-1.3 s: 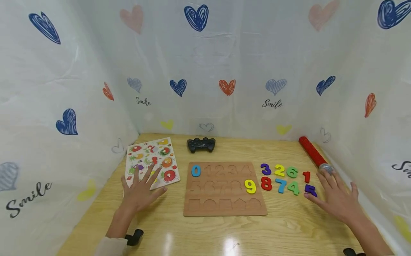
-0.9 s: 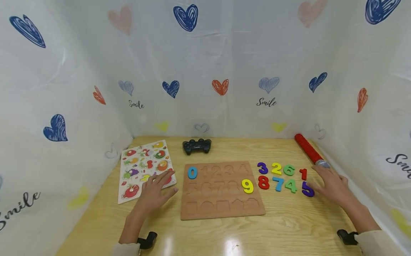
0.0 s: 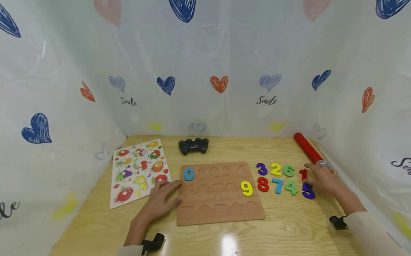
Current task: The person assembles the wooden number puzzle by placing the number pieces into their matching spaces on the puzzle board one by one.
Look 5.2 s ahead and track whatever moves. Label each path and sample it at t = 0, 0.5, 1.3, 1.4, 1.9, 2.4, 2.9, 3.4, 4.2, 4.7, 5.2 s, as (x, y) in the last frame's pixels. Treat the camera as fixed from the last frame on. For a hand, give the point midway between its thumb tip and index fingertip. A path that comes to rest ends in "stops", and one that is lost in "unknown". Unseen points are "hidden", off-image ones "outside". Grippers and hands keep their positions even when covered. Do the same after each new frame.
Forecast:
red number 1 piece: (304, 175) (303, 176) (291, 172) (287, 172) (276, 171) (267, 170) (258, 170) (249, 170) (239, 170) (234, 171) (227, 169)
right hand: (304, 175) (304, 177) (291, 175) (288, 176) (277, 174) (268, 173) (258, 174) (249, 173) (239, 174) (233, 174) (226, 173)

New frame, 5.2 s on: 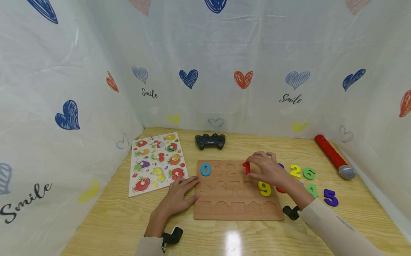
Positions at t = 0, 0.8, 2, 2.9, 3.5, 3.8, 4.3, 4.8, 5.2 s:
red number 1 piece: (247, 168) (236, 167) (226, 170) (219, 170) stops
right hand: (245, 172) (234, 171) (222, 172) (216, 173) (218, 172) (227, 171) (246, 173) (265, 175) (278, 175)

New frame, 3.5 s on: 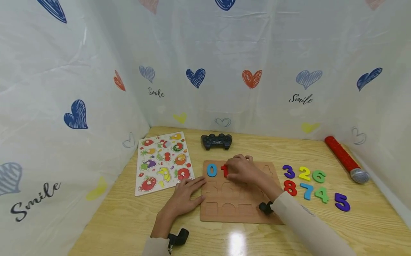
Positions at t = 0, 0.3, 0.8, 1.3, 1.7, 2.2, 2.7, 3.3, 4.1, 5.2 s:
yellow number 2 piece: (304, 174) (304, 174) (304, 174) (304, 174) (304, 174) (304, 174) (304, 174) (305, 173) (304, 170) (292, 170)
right hand: (225, 173) (234, 172) (254, 175) (273, 178) (286, 177) (300, 177) (304, 177) (304, 174) (304, 173) (291, 173)

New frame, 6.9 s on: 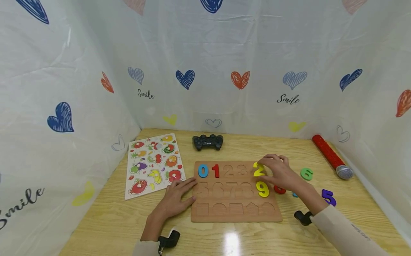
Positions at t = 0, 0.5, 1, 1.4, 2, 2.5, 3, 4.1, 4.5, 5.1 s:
yellow number 2 piece: (258, 169) (253, 170) (248, 170) (244, 170) (239, 170) (234, 170) (230, 170) stops
right hand: (256, 174) (251, 174) (247, 173) (243, 173) (236, 173) (233, 173) (229, 173) (234, 172) (245, 174) (261, 173)

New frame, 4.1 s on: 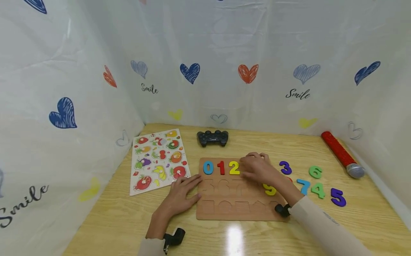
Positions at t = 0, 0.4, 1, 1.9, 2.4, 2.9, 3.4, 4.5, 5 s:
right hand: (240, 170) (252, 172) (268, 171) (282, 171) (286, 169) (286, 168) (286, 166) (283, 167) (281, 166)

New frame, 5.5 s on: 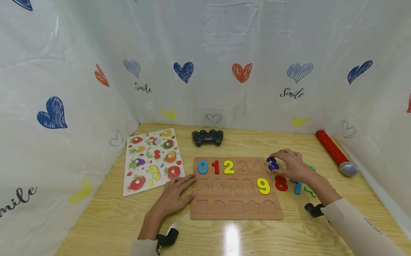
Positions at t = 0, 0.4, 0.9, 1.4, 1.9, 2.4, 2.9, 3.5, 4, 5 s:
purple number 3 piece: (273, 164) (269, 163) (264, 163) (261, 164) (258, 164) (254, 165) (249, 165) (246, 167) (244, 166) (242, 167)
right hand: (271, 166) (267, 167) (263, 166) (259, 167) (255, 168) (251, 168) (247, 168) stops

